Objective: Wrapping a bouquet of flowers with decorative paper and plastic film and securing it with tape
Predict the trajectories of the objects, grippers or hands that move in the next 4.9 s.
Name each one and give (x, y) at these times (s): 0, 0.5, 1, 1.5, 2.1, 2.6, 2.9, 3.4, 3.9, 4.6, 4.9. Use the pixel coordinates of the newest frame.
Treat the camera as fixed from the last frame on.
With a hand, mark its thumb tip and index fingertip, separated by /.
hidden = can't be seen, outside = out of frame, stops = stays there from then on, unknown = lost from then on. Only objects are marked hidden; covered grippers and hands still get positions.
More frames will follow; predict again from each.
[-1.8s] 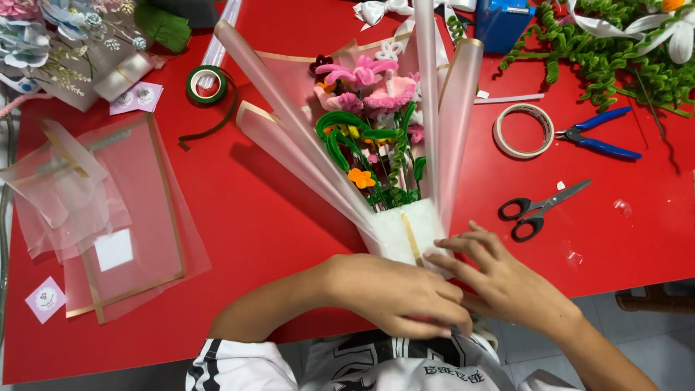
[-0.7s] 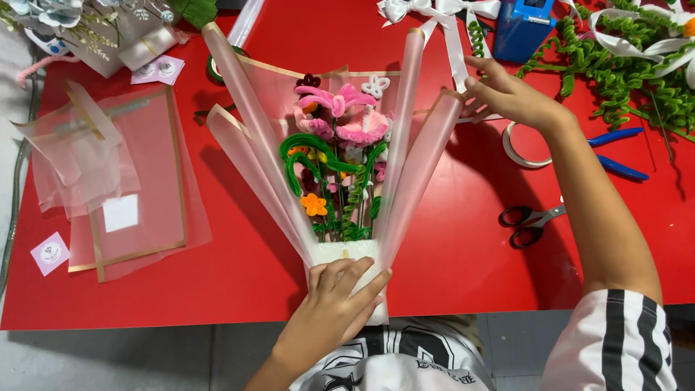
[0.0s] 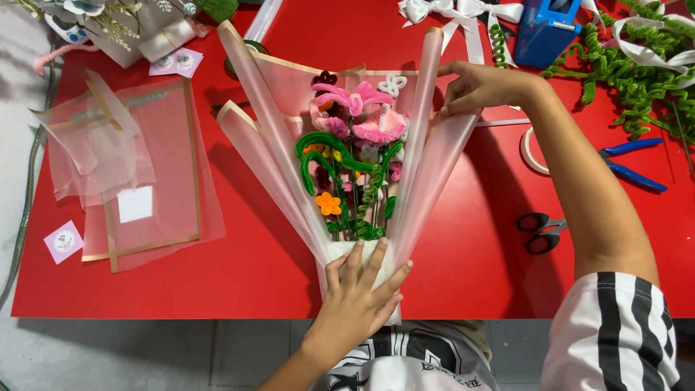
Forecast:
wrapped pipe-cleaner flower bouquet: (352, 172) (354, 167) (360, 146) (361, 153) stops
translucent gold-edged wrapping sheet: (161, 179) (161, 179) (161, 179) (161, 179) (161, 179) (157, 185) (141, 165) (231, 237) (245, 226) (267, 255) (271, 264)
left hand: (400, 295)/(406, 258) (402, 289)/(410, 252) (392, 261)/(396, 225) (335, 286)/(338, 260) (191, 257)/(173, 233) (200, 240)/(199, 237) (90, 241)/(104, 230) (292, 316)/(289, 299) (291, 322)/(282, 291) (240, 374)/(240, 343) (257, 380)/(253, 363)
right hand: (448, 110)/(432, 77) (472, 76)/(464, 50) (464, 304)/(458, 271) (440, 326)/(433, 306) (415, 338)/(405, 321) (411, 339)/(398, 321) (412, 338)/(400, 320) (407, 341)/(396, 327) (388, 353)/(377, 341) (335, 353)/(322, 342) (343, 358)/(329, 345)

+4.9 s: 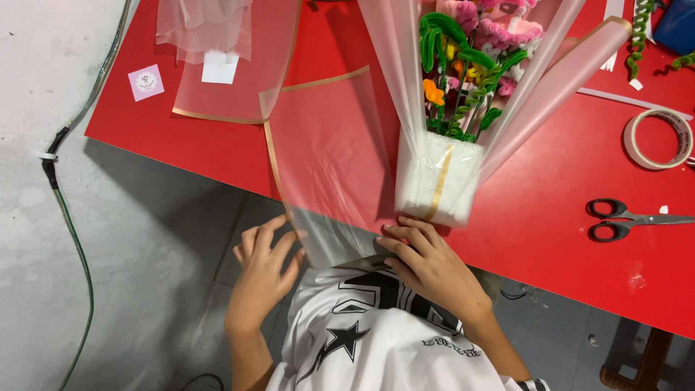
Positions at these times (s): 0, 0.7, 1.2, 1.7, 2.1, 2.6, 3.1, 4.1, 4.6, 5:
wrapped pipe-cleaner flower bouquet: (465, 76) (465, 76) (465, 76) (465, 76) (466, 61) (470, 52) (478, 39) (476, 27) (475, 29) (479, 40)
translucent gold-edged wrapping sheet: (328, 165) (337, 155) (340, 149) (342, 144) (359, 137) (363, 121) (370, 117) (375, 106) stops
left hand: (299, 254)/(298, 239) (335, 238)/(345, 225) (360, 243)/(364, 217) (365, 241)/(372, 214) (385, 226)/(392, 198) (401, 196)/(404, 173) (401, 191)/(409, 166) (427, 177)/(426, 152) (424, 179)/(428, 154) (423, 182)/(431, 155)
right hand: (387, 258)/(379, 241) (387, 256)/(380, 240) (395, 261)/(385, 243) (436, 223)/(420, 196) (469, 199)/(452, 174) (473, 193)/(468, 136) (524, 157)/(553, 92) (511, 178)/(513, 116) (521, 168)/(511, 120) (520, 178)/(512, 132)

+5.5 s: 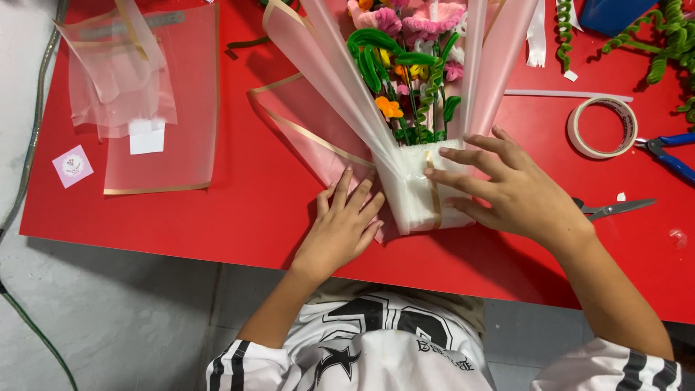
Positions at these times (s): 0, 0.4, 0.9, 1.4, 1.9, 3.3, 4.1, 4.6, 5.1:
wrapped pipe-cleaner flower bouquet: (413, 83) (412, 82) (435, 89) (433, 87) (433, 88) (435, 82) (428, 81) (426, 91) (426, 93)
translucent gold-edged wrapping sheet: (321, 143) (318, 142) (327, 134) (327, 135) (328, 132) (326, 134) (335, 129) stops
left hand: (378, 221)/(379, 196) (378, 223)/(379, 196) (379, 222)/(380, 196) (381, 224)/(380, 196) (379, 217)/(379, 195) (342, 222)/(374, 204) (348, 219)/(375, 211) (351, 221)/(378, 208) (357, 221)/(379, 208)
right hand: (451, 201)/(432, 174) (429, 207)/(404, 185) (429, 211)/(409, 185) (426, 212)/(404, 183) (423, 212)/(402, 183) (458, 257)/(483, 179) (465, 240)/(463, 192) (459, 254)/(462, 198) (421, 241)/(405, 201)

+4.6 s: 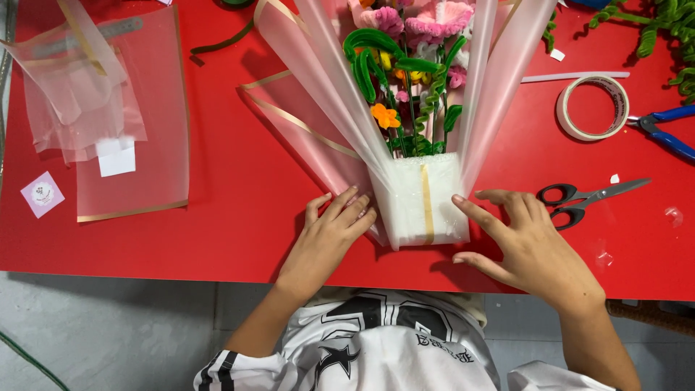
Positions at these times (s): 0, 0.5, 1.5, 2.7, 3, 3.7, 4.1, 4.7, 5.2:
translucent gold-edged wrapping sheet: (315, 137) (315, 138) (319, 140) (332, 117) (322, 116) (328, 109) (330, 107) (332, 117) (317, 124)
left hand: (342, 231)/(370, 215) (349, 231)/(371, 216) (332, 234)/(347, 210) (352, 211)/(380, 207) (357, 206)/(380, 206) (371, 203)/(395, 203) (377, 196)/(395, 198) (368, 215)/(385, 187) (360, 220)/(379, 190)
right hand: (457, 258)/(456, 200) (417, 249)/(397, 210) (418, 235)/(397, 204) (418, 236)/(397, 206) (418, 237)/(397, 206) (417, 235)/(405, 206) (418, 232)/(403, 206) (415, 234)/(397, 210) (417, 235)/(397, 209)

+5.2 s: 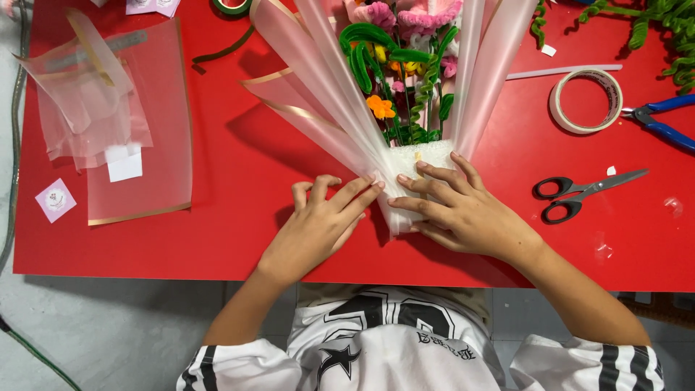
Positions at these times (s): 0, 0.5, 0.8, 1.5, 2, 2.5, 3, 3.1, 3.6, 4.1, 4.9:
wrapped pipe-cleaner flower bouquet: (406, 81) (409, 84) (388, 90) (383, 89) (378, 84) (377, 82) stops
translucent gold-edged wrapping sheet: (315, 122) (305, 107) (286, 130) (294, 153) stops
left hand: (358, 214)/(376, 183) (399, 169)/(421, 164) (395, 188)/(412, 170) (412, 177)/(433, 174) (411, 178)/(430, 176) (411, 179)/(427, 174) (404, 176)/(417, 177) (403, 177)/(417, 176) (401, 178)/(414, 178) (400, 177)/(416, 178) (405, 180)/(417, 178)
right hand: (415, 227)/(395, 201) (420, 230)/(401, 204) (429, 226)/(404, 201) (454, 214)/(430, 194) (453, 214)/(429, 193) (455, 216)/(429, 196) (631, 13)/(616, 5) outside outside outside outside

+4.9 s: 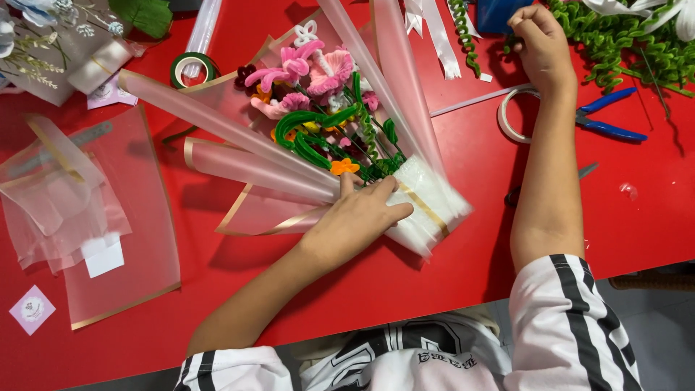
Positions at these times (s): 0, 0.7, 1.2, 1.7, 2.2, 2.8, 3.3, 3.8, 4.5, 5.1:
piece of clear tape: hidden hidden hidden (457, 185) (406, 235) (398, 238) (401, 233) (400, 234) (402, 231) (403, 229)
left hand: (384, 219)/(395, 214) (377, 217)/(393, 215) (380, 217)/(394, 214) (383, 215)/(396, 210) (391, 217)/(401, 210) (394, 219)/(406, 209) (392, 218)/(404, 210) (391, 218)/(398, 211) (390, 213)/(400, 206) (390, 219)/(399, 200)
right hand: (516, 22)/(514, 23) (510, 30)/(508, 31) (513, 37)/(512, 32) (492, 184)/(463, 179) (438, 252)/(414, 239) (432, 247)/(415, 233) (442, 245)/(425, 229) (433, 276)/(397, 239) (443, 266)/(409, 228) (438, 243)/(413, 226)

